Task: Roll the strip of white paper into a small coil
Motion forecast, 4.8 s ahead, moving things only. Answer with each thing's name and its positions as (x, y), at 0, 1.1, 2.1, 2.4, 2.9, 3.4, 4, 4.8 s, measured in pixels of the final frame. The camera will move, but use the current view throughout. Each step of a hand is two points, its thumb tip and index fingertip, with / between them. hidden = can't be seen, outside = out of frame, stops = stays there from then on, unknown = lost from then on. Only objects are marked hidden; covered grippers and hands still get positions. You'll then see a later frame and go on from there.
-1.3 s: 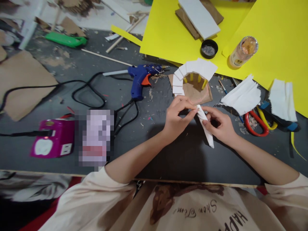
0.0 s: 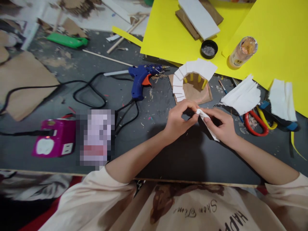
white paper strip: (205, 121) (203, 114) (203, 113) (204, 114) (204, 114) (205, 115) (206, 113) (203, 115)
left hand: (197, 113)/(196, 114) (202, 117)/(199, 115) (201, 116)/(199, 114) (202, 117)/(200, 116) (199, 115)/(199, 118) (199, 118)/(200, 118) (200, 118)/(207, 110) (201, 119)/(200, 115)
right hand: (204, 118)/(197, 112) (204, 115)/(207, 112) (205, 115)/(203, 116) (205, 113)/(206, 117) (205, 114)/(203, 110) (204, 115)/(203, 114) (208, 111)/(209, 110) (205, 115)/(201, 113)

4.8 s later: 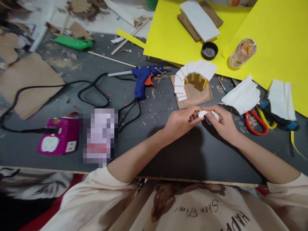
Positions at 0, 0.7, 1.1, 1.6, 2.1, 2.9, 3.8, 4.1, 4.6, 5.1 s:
right hand: (206, 114)/(201, 113) (208, 113)/(201, 109) (207, 112)/(203, 111) (204, 115)/(202, 114) (205, 114)/(205, 113) (204, 115)/(203, 109) (205, 118)/(203, 118) (204, 120)/(202, 119) (205, 116)/(205, 117) (204, 120)/(202, 121)

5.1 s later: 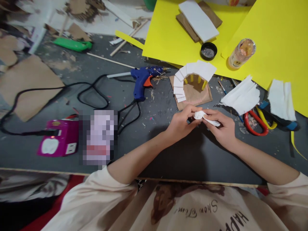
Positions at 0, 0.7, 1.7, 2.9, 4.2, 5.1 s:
left hand: (200, 119)/(200, 113) (201, 118)/(206, 108) (201, 119)/(204, 111) (204, 119)/(202, 112) (206, 119)/(203, 115) (203, 119)/(202, 110)
right hand: (203, 121)/(202, 122) (206, 115)/(204, 115) (206, 114)/(207, 116) (205, 115)/(205, 113) (203, 119)/(201, 118) (206, 117)/(204, 115)

